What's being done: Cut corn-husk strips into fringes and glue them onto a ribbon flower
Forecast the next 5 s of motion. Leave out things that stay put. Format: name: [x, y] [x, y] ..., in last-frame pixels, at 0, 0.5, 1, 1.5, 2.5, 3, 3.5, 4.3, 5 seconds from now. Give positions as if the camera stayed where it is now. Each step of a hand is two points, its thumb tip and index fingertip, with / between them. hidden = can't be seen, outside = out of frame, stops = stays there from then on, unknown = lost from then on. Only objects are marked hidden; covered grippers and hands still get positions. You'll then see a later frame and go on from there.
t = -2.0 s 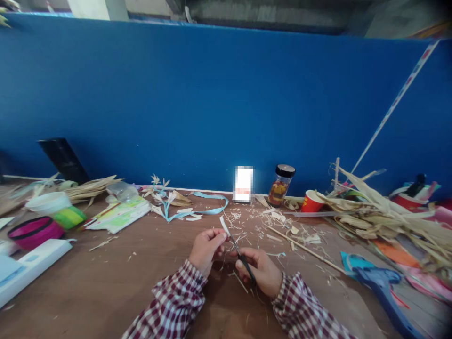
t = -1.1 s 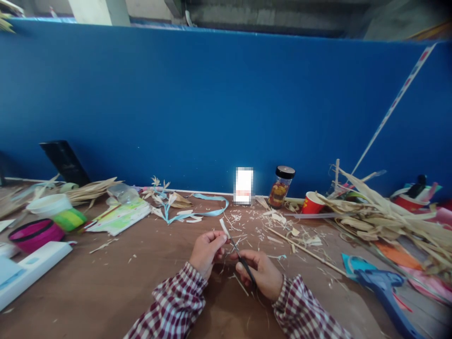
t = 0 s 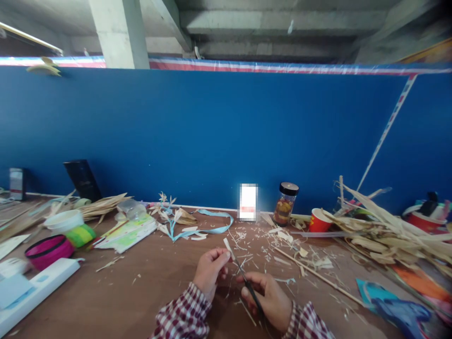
small pale corn-husk strip: [229, 248] [230, 248] [231, 250] [231, 250] [231, 251] [231, 254] stops

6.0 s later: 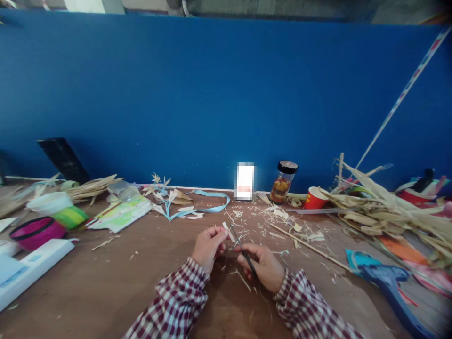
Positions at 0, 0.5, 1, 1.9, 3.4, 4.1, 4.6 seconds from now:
black-handled scissors: [244, 252] [253, 240] [248, 244] [247, 247] [250, 246] [253, 242] [254, 243]
small pale corn-husk strip: [229, 232] [225, 233] [179, 205] hidden hidden hidden hidden
small pale corn-husk strip: [194, 217] [194, 217] [194, 217] [200, 214] [242, 243] [241, 240] [240, 238]
left hand: [230, 230]/[229, 235] [227, 232]/[225, 236] [181, 206]/[183, 205] [194, 217]/[198, 218] [239, 243]/[238, 242] [242, 245]/[240, 247] [241, 246]/[241, 245]
right hand: [238, 257]/[234, 252] [249, 243]/[242, 240] [243, 249]/[238, 244] [242, 251]/[237, 246] [241, 257]/[241, 245] [242, 255]/[245, 238] [243, 255]/[245, 239]

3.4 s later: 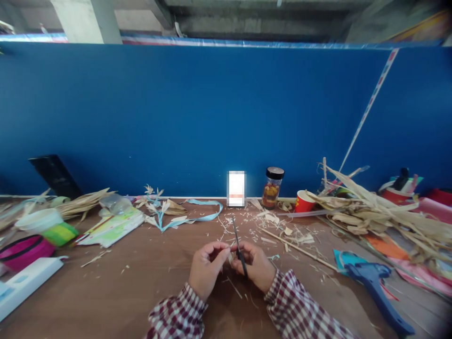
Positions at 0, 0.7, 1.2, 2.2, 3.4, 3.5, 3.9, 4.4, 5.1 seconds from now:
black-handled scissors: [239, 252] [243, 248] [244, 248] [231, 262] stops
small pale corn-husk strip: [230, 250] [229, 247] [229, 245] [215, 234] stops
left hand: [229, 250]/[228, 249] [232, 252]/[231, 253] [231, 253]/[232, 251] [219, 241]/[218, 241] [219, 240]/[218, 241] [219, 241]/[218, 240] [219, 241]/[219, 241] [219, 241]/[218, 240] [216, 238]/[216, 240]
right hand: [231, 264]/[231, 252] [232, 262]/[235, 245] [233, 261]/[236, 246] [227, 269]/[222, 265] stops

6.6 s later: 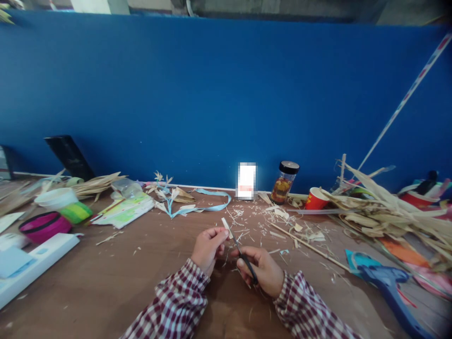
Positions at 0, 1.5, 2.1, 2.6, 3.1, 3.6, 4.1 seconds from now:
black-handled scissors: [242, 255] [241, 256] [242, 255] [242, 255] [242, 254] [250, 243] [257, 240]
small pale corn-husk strip: [227, 227] [228, 233] [231, 236] [231, 236] [231, 236] [232, 237] [243, 248]
left hand: [229, 231]/[229, 234] [229, 229]/[226, 233] [232, 232]/[230, 236] [231, 232]/[230, 237] [232, 232]/[230, 237] [232, 233]/[229, 237] [245, 250]/[241, 249]
right hand: [237, 260]/[232, 256] [236, 264]/[230, 257] [236, 261]/[231, 255] [237, 259]/[231, 254] [236, 259]/[231, 256] [244, 251]/[241, 240] [247, 250]/[248, 233]

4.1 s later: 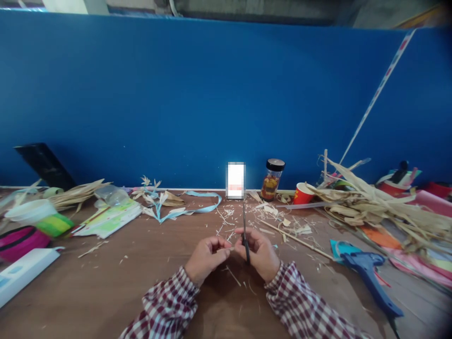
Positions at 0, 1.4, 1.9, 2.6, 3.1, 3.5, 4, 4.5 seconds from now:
black-handled scissors: [245, 238] [232, 253] stops
small pale corn-husk strip: [232, 248] [214, 228] [214, 229] [214, 228] [213, 228] [214, 228] [216, 230] [217, 231]
left hand: [233, 249]/[230, 249] [217, 232]/[216, 233] [218, 232]/[217, 234] [218, 232]/[216, 234] [217, 231]/[216, 234] [215, 230]/[216, 233] [219, 233]/[220, 238] [219, 233]/[219, 237]
right hand: [235, 249]/[236, 232] [227, 261]/[222, 255] stops

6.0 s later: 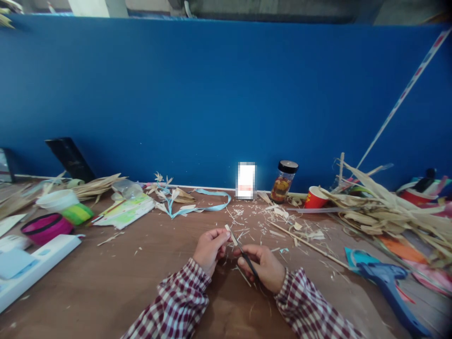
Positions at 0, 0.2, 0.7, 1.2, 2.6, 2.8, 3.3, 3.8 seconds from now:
black-handled scissors: [244, 253] [243, 253] [246, 249] [245, 249] [244, 255] [244, 254] [243, 254] [253, 238]
right hand: [238, 260]/[234, 255] [238, 259]/[234, 255] [240, 255]/[236, 251] [240, 255]/[236, 248] [238, 260]/[234, 255] [238, 261]/[234, 255] [237, 261]/[234, 256] [251, 241]/[244, 239]

